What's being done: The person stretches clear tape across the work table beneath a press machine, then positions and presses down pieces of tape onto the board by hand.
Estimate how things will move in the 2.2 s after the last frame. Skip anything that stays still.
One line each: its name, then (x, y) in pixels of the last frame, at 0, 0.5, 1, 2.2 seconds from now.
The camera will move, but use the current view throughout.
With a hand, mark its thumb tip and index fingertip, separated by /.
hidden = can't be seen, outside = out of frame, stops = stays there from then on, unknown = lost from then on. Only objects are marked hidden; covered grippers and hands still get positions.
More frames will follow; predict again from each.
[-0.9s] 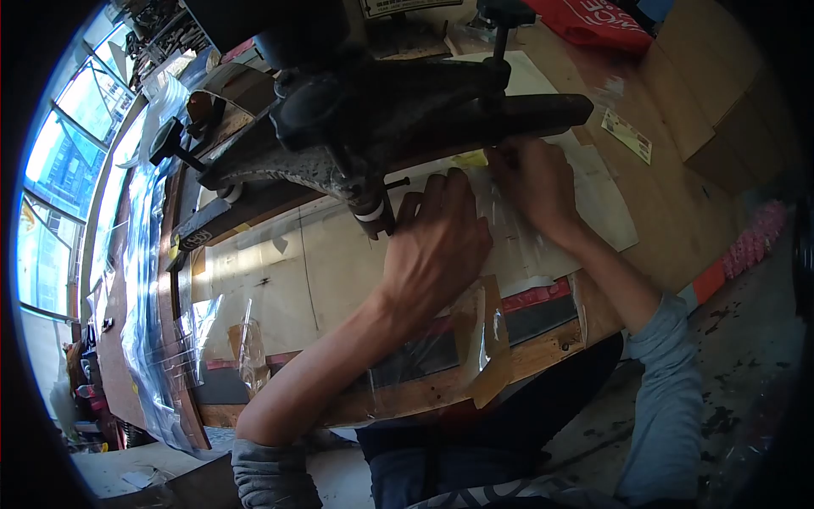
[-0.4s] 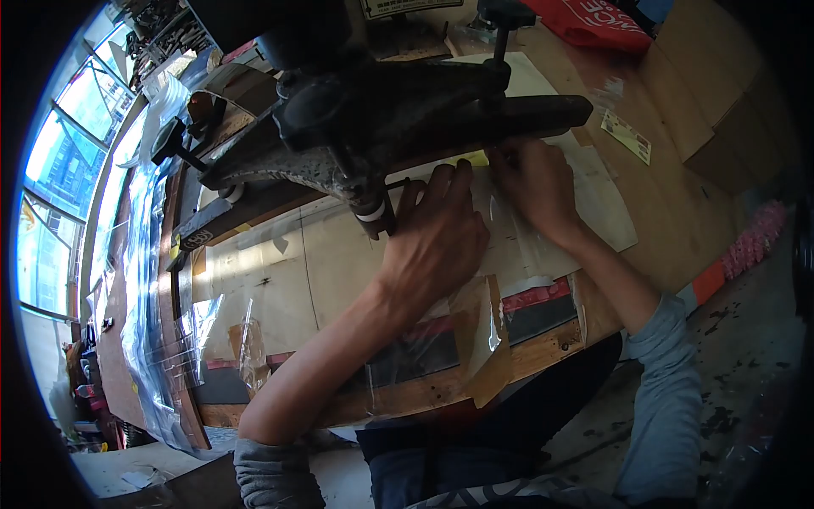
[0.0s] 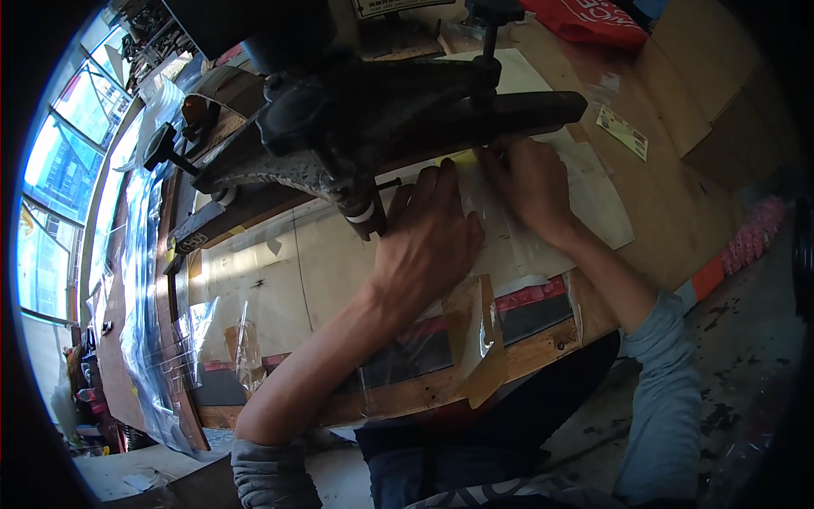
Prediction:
left hand: (473, 219)/(452, 174) (476, 217)/(451, 168) (471, 218)/(449, 169) (452, 247)/(447, 205)
right hand: (482, 151)/(493, 159) (478, 154)/(498, 162) (485, 156)/(501, 164) (491, 193)/(466, 168)

